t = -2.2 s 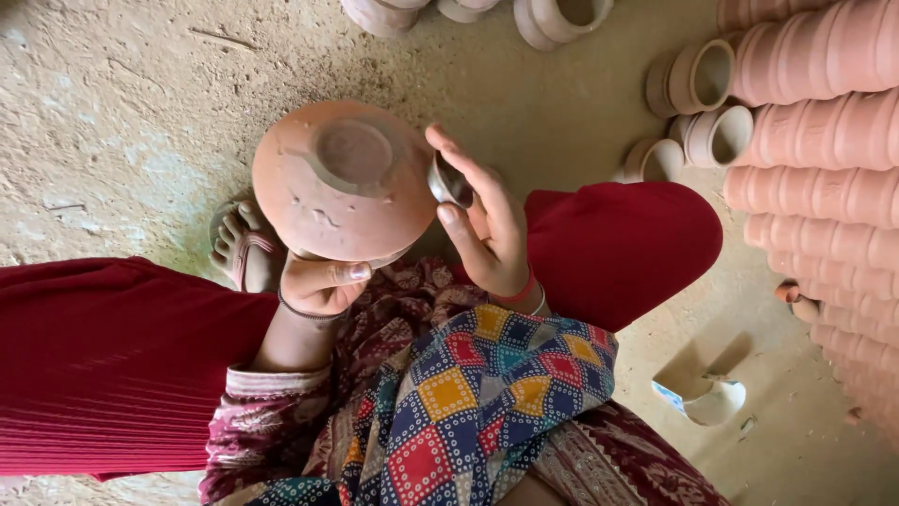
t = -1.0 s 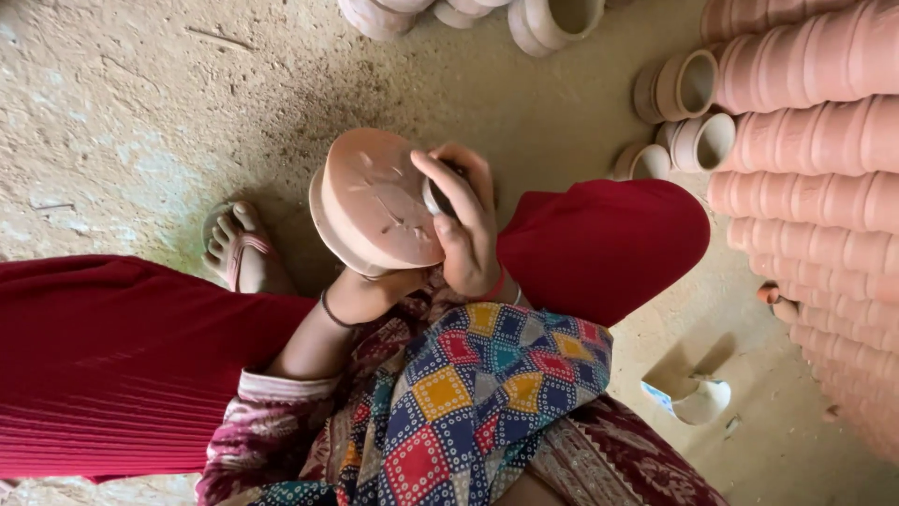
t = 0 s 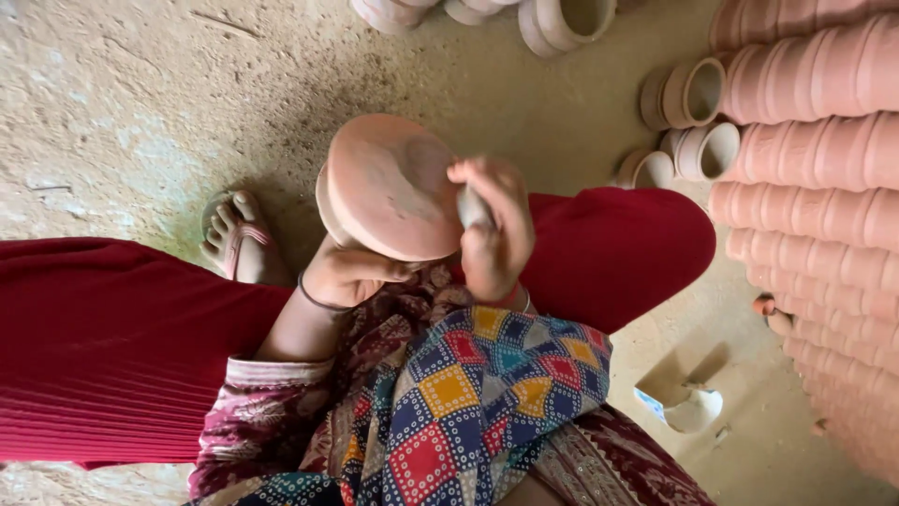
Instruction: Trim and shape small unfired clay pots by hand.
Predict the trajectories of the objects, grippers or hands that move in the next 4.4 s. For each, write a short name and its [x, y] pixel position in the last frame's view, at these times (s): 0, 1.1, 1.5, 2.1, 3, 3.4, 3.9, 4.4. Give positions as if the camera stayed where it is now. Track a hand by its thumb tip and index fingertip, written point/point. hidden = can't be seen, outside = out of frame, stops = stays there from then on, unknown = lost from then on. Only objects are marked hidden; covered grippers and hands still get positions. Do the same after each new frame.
small unfired clay pot: [391, 190] [382, 183] [356, 165] [372, 194] [358, 188] [353, 194] [379, 204] [377, 208]
metal ring scraper: [473, 209] [435, 234] [455, 238] [427, 231] [441, 229] [428, 246] [467, 155] [420, 242]
left hand: [394, 275]/[415, 225] [415, 270]/[426, 218] [361, 257]/[369, 190] [400, 269]/[422, 233] [359, 260]/[374, 184] [401, 290]/[421, 243] [400, 286]/[420, 249] [398, 295]/[430, 239]
right hand: [488, 217]/[481, 166] [396, 237]/[414, 210] [434, 246]/[449, 203] [395, 238]/[416, 213] [429, 241]/[442, 166] [406, 252]/[418, 206] [471, 146]/[450, 107] [393, 258]/[404, 214]

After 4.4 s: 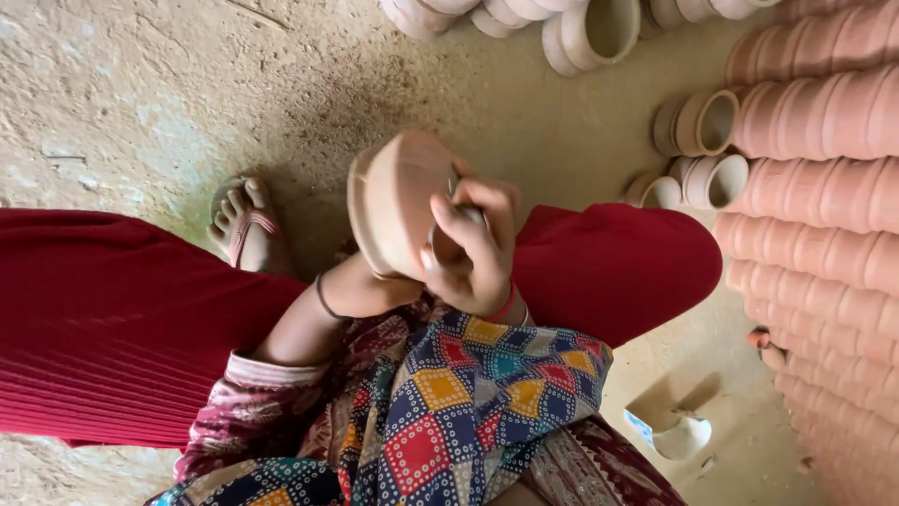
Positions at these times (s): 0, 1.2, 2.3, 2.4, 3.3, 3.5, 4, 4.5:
small unfired clay pot: [407, 204] [409, 191] [404, 197] [428, 212] [416, 171] [414, 168] [413, 164] [401, 170]
metal ring scraper: [454, 239] [455, 240] [455, 243] [471, 200] [503, 144] [530, 153] [426, 201] [435, 167]
left hand: [417, 291]/[456, 239] [415, 279]/[440, 222] [408, 287]/[441, 231] [426, 283]/[457, 251] [401, 193]/[402, 200] [338, 164]/[378, 132] [376, 178]/[398, 177] [374, 181]/[392, 186]
right hand: [424, 252]/[443, 209] [429, 236]/[457, 195] [427, 252]/[449, 206] [446, 214]/[464, 178] [515, 159]/[509, 102] [526, 177]/[543, 116] [484, 220]/[515, 159] [454, 235]/[488, 175]

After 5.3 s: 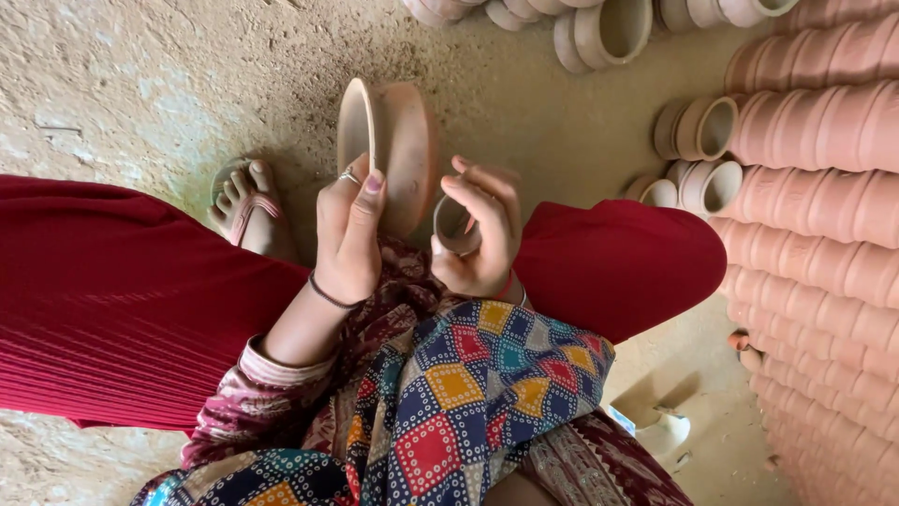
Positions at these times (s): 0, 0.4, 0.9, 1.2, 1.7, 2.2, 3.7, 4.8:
small unfired clay pot: [385, 159] [392, 165] [400, 167] [396, 171] [398, 180] [394, 180] [410, 177] [418, 170]
metal ring scraper: [457, 224] [428, 215] [494, 141] [470, 201] [461, 207] [444, 225] [442, 205] [474, 170]
left hand: [373, 175]/[396, 181] [417, 229]/[405, 187] [341, 221]/[417, 180] [359, 231]/[417, 198] [370, 232]/[408, 199] [351, 215]/[396, 187] [422, 210]/[433, 212] [410, 180]/[388, 226]
right hand: [438, 235]/[457, 175] [407, 218]/[435, 176] [512, 157]/[498, 104] [456, 217]/[447, 175] [451, 224]/[435, 183] [439, 236]/[431, 189] [426, 243]/[433, 168] [460, 189]/[481, 125]

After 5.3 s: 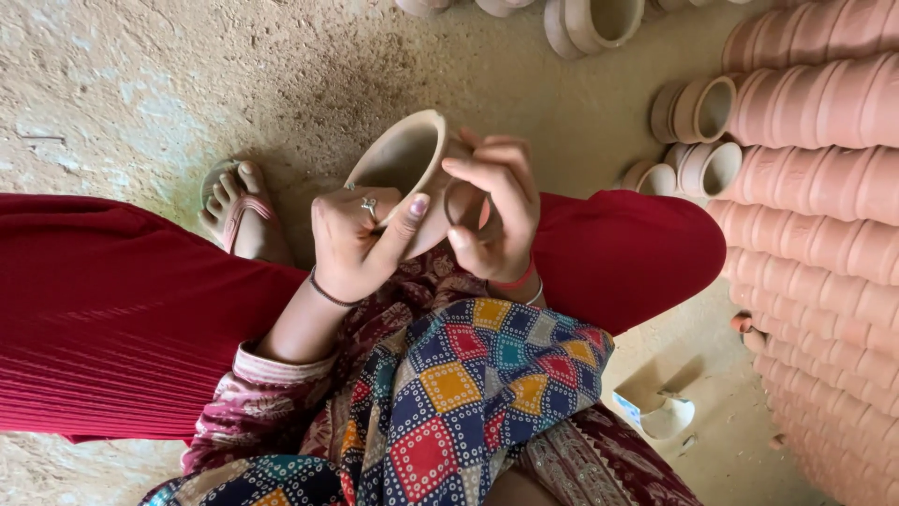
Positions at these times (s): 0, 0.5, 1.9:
small unfired clay pot: [412, 180] [403, 187] [365, 175]
metal ring scraper: [466, 204] [450, 197] [421, 232]
left hand: [422, 195]/[385, 232] [406, 190]/[385, 228] [330, 217]/[364, 200]
right hand: [459, 221]/[454, 159] [424, 210]/[429, 154] [389, 248]/[402, 186]

